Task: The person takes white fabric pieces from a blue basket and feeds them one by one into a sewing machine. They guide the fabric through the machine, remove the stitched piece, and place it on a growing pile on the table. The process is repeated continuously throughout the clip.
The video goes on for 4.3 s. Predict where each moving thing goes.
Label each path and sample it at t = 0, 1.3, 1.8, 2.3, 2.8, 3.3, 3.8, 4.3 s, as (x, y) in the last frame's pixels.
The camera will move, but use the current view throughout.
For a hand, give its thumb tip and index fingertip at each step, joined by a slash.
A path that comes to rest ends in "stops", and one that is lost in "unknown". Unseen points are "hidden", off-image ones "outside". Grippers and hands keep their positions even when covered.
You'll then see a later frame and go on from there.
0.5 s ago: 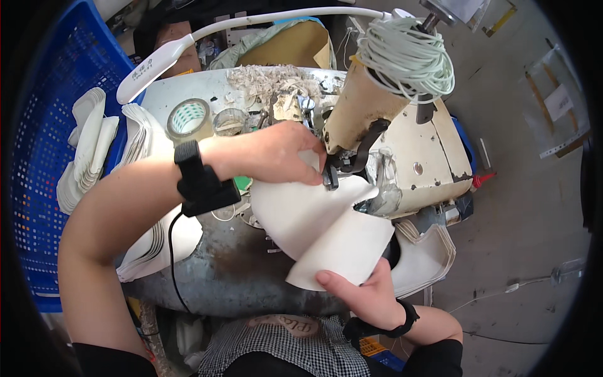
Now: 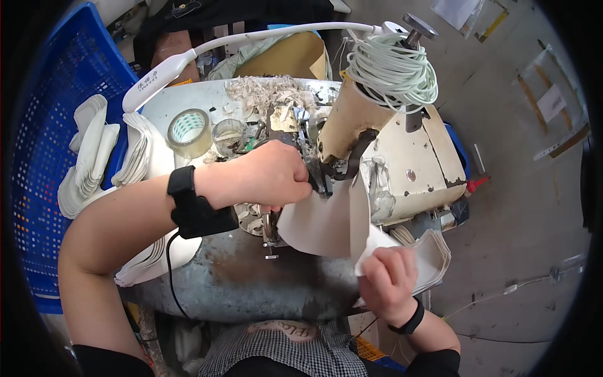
white fabric piece: (337, 222) (317, 271) (391, 252) (464, 288) (423, 263) (422, 259) (405, 275) (405, 275)
left hand: (302, 190)/(285, 200) (274, 230)/(265, 246) (311, 258)/(304, 255) (380, 305)/(394, 268) (383, 305)/(404, 264) (383, 292)/(404, 261) (168, 270)/(165, 252) (165, 285)/(167, 268)
right hand: (368, 269)/(367, 262) (302, 305)/(328, 313) (397, 276)/(408, 288) (457, 310)/(461, 305) (411, 276)/(416, 265) (387, 287)/(411, 268) (380, 315)/(379, 300) (200, 260)/(208, 250)

